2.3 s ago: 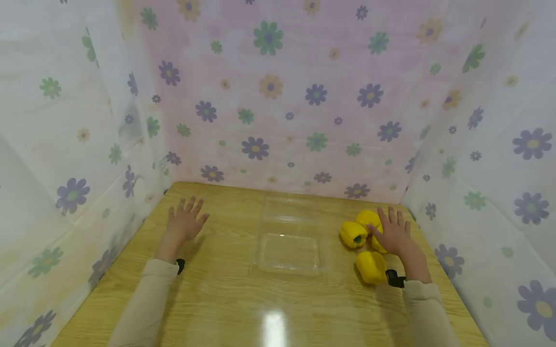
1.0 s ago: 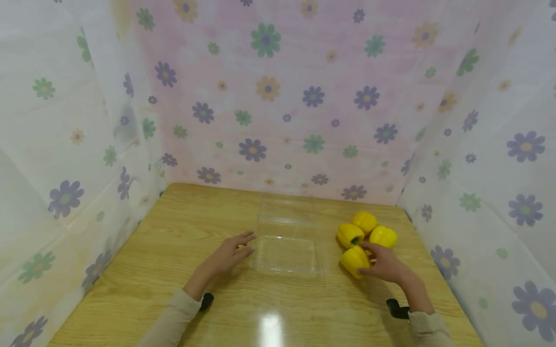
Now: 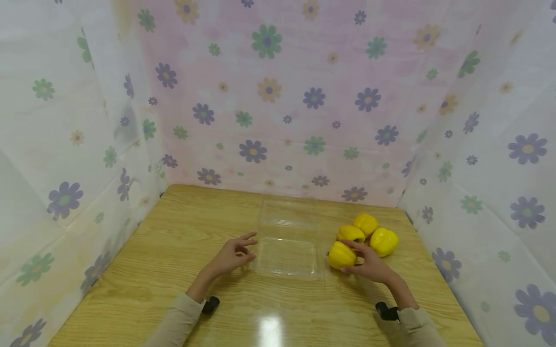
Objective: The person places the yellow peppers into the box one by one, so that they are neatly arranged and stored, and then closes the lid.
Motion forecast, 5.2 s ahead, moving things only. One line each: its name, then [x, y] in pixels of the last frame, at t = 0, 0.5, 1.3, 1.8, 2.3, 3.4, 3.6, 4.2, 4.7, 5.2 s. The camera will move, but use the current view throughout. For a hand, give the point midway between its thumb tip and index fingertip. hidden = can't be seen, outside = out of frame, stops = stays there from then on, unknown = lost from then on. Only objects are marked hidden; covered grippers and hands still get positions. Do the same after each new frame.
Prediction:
yellow bell pepper: [341, 255] [342, 255] [342, 257] [347, 259] [347, 255] [321, 248] [313, 250] [297, 250] [290, 248] [283, 245]
right hand: [348, 256] [347, 255] [347, 257] [353, 259] [355, 253] [330, 249] [322, 250] [304, 249] [296, 246] [290, 243]

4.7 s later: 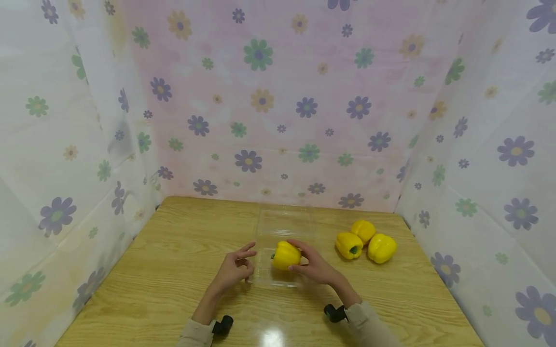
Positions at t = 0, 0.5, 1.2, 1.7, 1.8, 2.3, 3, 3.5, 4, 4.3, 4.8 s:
yellow bell pepper: [287, 256] [280, 253] [275, 253] [275, 251] [274, 251] [275, 248] stops
right hand: [293, 254] [287, 251] [281, 250] [281, 249] [281, 249] [282, 247] [278, 246] [278, 244] [292, 235] [310, 230] [344, 231]

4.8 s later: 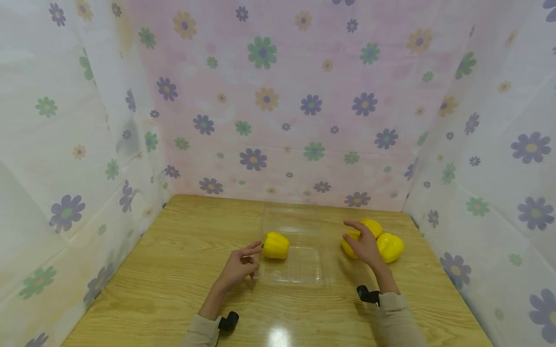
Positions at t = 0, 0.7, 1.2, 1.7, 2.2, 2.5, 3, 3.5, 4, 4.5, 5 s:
yellow bell pepper: [350, 245] [349, 246] [346, 246] [346, 245] [348, 245] [350, 245] [350, 245] [347, 245] [344, 244] [343, 239] [337, 233]
right hand: [350, 230] [362, 241] [359, 238] [356, 239] [357, 241] [357, 241] [357, 242] [353, 241] [349, 241] [350, 238] [345, 233]

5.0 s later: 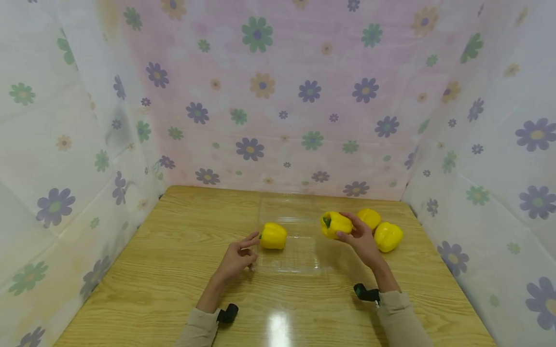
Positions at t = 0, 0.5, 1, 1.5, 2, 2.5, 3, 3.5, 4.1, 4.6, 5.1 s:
yellow bell pepper: [335, 226] [315, 231] [310, 231] [309, 233] [304, 235] [302, 240] stops
right hand: [344, 224] [321, 229] [315, 228] [311, 229] [307, 230] [304, 234] stops

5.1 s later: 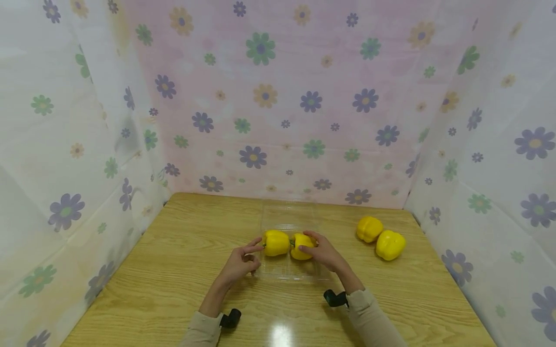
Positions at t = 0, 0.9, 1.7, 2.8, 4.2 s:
yellow bell pepper: [390, 245] [390, 245] [390, 245] [389, 241] [401, 228]
right hand: [307, 240] [332, 233] [370, 234] [400, 240] [411, 224]

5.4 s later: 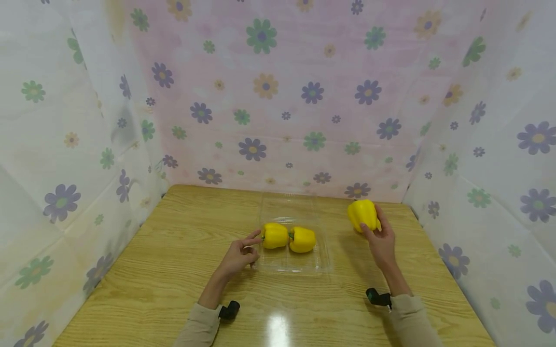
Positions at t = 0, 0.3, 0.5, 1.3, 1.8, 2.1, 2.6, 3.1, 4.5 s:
yellow bell pepper: [363, 216] [352, 220] [348, 223] [334, 227] [329, 230] [325, 231] [320, 233] [309, 240] [284, 251]
right hand: [375, 215] [365, 219] [360, 221] [347, 225] [340, 228] [337, 230] [332, 233] [323, 238] [292, 247]

